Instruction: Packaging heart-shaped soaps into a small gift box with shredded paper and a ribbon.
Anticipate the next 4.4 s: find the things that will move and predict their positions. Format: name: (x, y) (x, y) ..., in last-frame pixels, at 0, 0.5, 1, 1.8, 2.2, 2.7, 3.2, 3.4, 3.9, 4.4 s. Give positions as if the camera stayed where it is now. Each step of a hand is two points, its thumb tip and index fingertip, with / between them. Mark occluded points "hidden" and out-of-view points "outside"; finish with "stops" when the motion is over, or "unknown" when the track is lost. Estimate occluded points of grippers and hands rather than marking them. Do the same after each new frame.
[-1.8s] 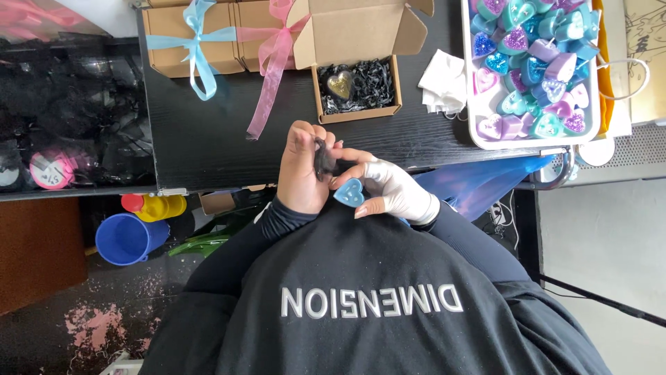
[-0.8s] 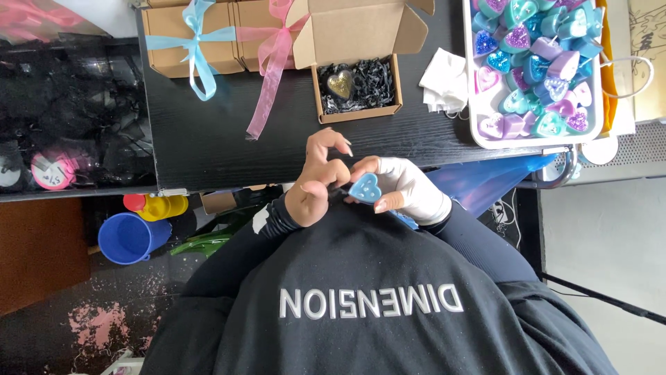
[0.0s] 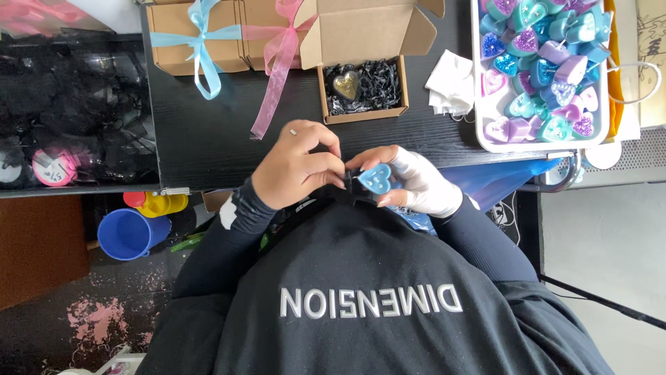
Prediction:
blue heart-shaped soap: (376, 179) (371, 179) (383, 189) (377, 154) (384, 146) (358, 149) (352, 148) (353, 143) (359, 141) (357, 155)
black organza pouch: (356, 187) (343, 189) (353, 175) (356, 156) (357, 150) (352, 153) (351, 151) (351, 148) (354, 163) (351, 170)
left hand: (342, 188)/(336, 173) (332, 171)/(335, 174) (370, 218)/(354, 115) (369, 174)/(365, 136) (370, 167)/(362, 126) (366, 168)/(363, 122) (363, 163)/(361, 116) (363, 160)/(357, 114) (345, 140)/(348, 115) (347, 136)/(348, 121)
right hand: (381, 206)/(368, 171) (373, 207)/(362, 171) (383, 219)/(375, 178) (376, 176)/(384, 140) (386, 163)/(393, 137) (363, 168)/(375, 135) (357, 164)/(371, 150) (362, 155)/(372, 150) (372, 149)/(380, 147) (376, 153)/(378, 151)

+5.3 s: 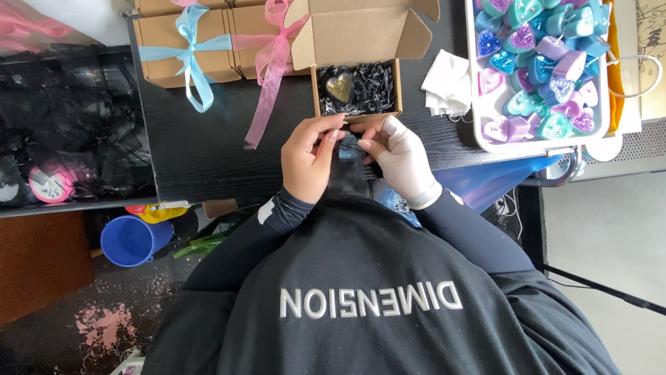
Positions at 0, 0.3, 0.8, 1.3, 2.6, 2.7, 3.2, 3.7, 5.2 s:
blue heart-shaped soap: (350, 145) (348, 149) (356, 148) (357, 146) (350, 154) (352, 151) (356, 165) (363, 155) (364, 157)
black organza pouch: (349, 165) (350, 167) (361, 160) (357, 162) (345, 171) (347, 170) (359, 172) (363, 163) (366, 157)
left hand: (335, 131)/(341, 119) (337, 131)/(339, 113) (339, 131)/(352, 124) (345, 141)/(356, 133) (340, 143)/(352, 142) (339, 140)/(350, 138) (355, 160)/(355, 150) (352, 145)/(352, 123) (334, 135)/(339, 120)
right hand: (362, 142)/(363, 140) (363, 140)/(366, 137) (367, 130)/(373, 123) (372, 149)/(383, 123) (379, 144)/(374, 127) (374, 153)/(370, 140) (371, 149)/(378, 141) (381, 139)/(384, 134) (394, 139)/(399, 141)

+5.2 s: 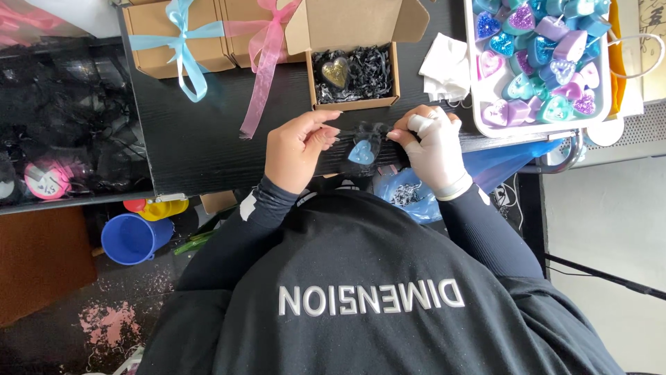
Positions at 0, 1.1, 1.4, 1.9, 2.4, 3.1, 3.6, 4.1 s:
blue heart-shaped soap: (361, 152) (353, 153) (359, 154) (363, 161) (361, 168) (362, 156) (366, 141) (396, 95)
black organza pouch: (363, 152) (353, 157) (358, 156) (362, 161) (361, 169) (362, 160) (366, 143) (396, 97)
left hand: (331, 130)/(335, 114) (336, 136)/(339, 120) (328, 136)/(320, 124) (332, 131)/(321, 110) (363, 173)/(353, 108) (359, 165)/(329, 93) (367, 156)/(345, 97) (338, 112)/(338, 95)
right hand: (392, 133)/(397, 135) (350, 147)/(346, 123) (357, 141)/(357, 132) (361, 147)/(369, 137) (373, 150)/(377, 145) (372, 157)/(361, 147) (373, 147)/(371, 138) (407, 87)/(402, 80)

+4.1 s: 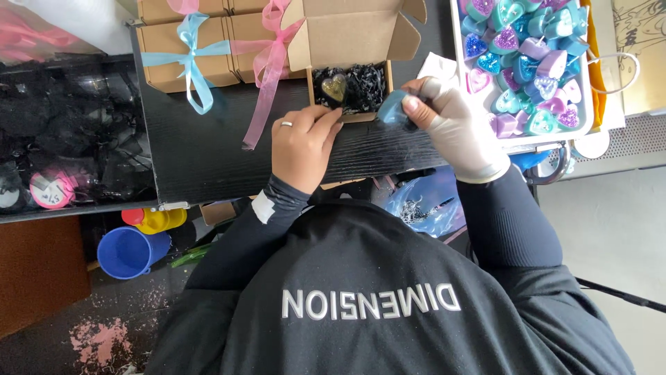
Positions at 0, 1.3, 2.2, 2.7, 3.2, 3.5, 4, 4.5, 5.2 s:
blue heart-shaped soap: (392, 108) (362, 127) hidden hidden (363, 118) (354, 124) stops
black organza pouch: (392, 110) (362, 125) hidden hidden (365, 112) (354, 119) (353, 120) (348, 124) (353, 121)
small cardboard gift box: (350, 82) (348, 109) (348, 109) (350, 108) (347, 102) stops
gold heart soap in black pouch: (334, 87) (334, 87) (334, 87) (334, 87) (334, 112) (333, 122) (331, 125) (331, 123) (330, 120)
left hand: (337, 125)/(338, 108) (321, 149)/(332, 142) (322, 151)/(333, 144) (325, 150)/(333, 143) (333, 128)/(332, 95) (333, 133)/(335, 101) (330, 131)/(334, 109) (326, 127)/(335, 107) (322, 132)/(283, 104)
right hand: (403, 101)/(398, 94) (366, 114)/(372, 88) (351, 128)/(358, 108) (354, 130)/(361, 103) (366, 137)/(375, 109) (357, 137)/(357, 110) (357, 139)/(353, 110) (355, 137)/(344, 110) (362, 136)/(357, 105)

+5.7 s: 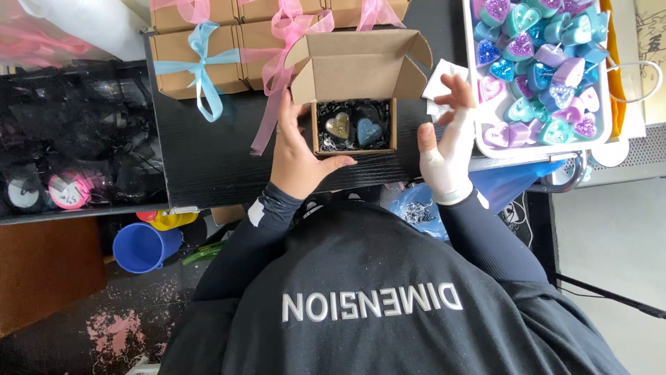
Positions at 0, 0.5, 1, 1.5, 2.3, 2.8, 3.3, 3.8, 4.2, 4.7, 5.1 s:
small cardboard gift box: (354, 115) (360, 129) (362, 164) (370, 170) (362, 180) (372, 184) (393, 151) (395, 150) (395, 151) (397, 144) (398, 144)
left hand: (354, 164)/(280, 91) (350, 163)/(315, 96) (346, 190)/(333, 139) (358, 199)/(334, 157) (338, 199)/(314, 172) (355, 216)/(329, 199) (371, 190)/(364, 119) (374, 185)/(373, 127) (376, 186)/(374, 125) (379, 182)/(376, 120) (380, 181)/(376, 119)
right hand: (413, 129)/(454, 81) (374, 176)/(402, 105) (369, 195)/(395, 146) (400, 192)/(444, 116) (387, 194)/(415, 162) (385, 203)/(400, 157) (458, 189)/(476, 189) (464, 187)/(471, 181) (453, 198)/(458, 196) (454, 211)/(460, 209) (457, 205)/(467, 203)

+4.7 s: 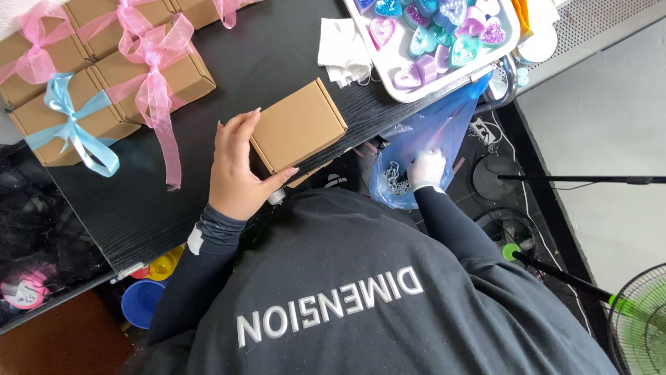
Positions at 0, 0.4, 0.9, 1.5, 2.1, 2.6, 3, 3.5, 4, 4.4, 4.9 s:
small cardboard gift box: (297, 126) (298, 125) (296, 123) (288, 119) (288, 119) (288, 119) (290, 129) (248, 133) (263, 161) (264, 179) (272, 141)
loose pink ribbon: hidden (415, 159) (415, 154) (344, 182) (281, 215) (203, 248) (212, 240) (248, 256) (242, 266) (227, 269) (284, 115)
left hand: (295, 171)/(256, 111) (296, 168)/(257, 110) (293, 169)/(249, 110) (316, 186)/(303, 153) (271, 231)/(272, 227) (172, 261)/(184, 232) (192, 257)/(210, 246) (254, 195)/(265, 165) (224, 193)/(244, 185) (222, 200)/(250, 188) (239, 158)/(255, 144)
right hand: (415, 161)/(420, 157) (408, 156)/(418, 150) (412, 149)/(417, 148) (372, 204)/(369, 190) (298, 209)/(318, 206) (307, 157)/(300, 121) (317, 155)/(260, 91) (266, 187)/(256, 92) (304, 165)/(274, 104) (282, 172)/(259, 152) (276, 100)/(263, 72)

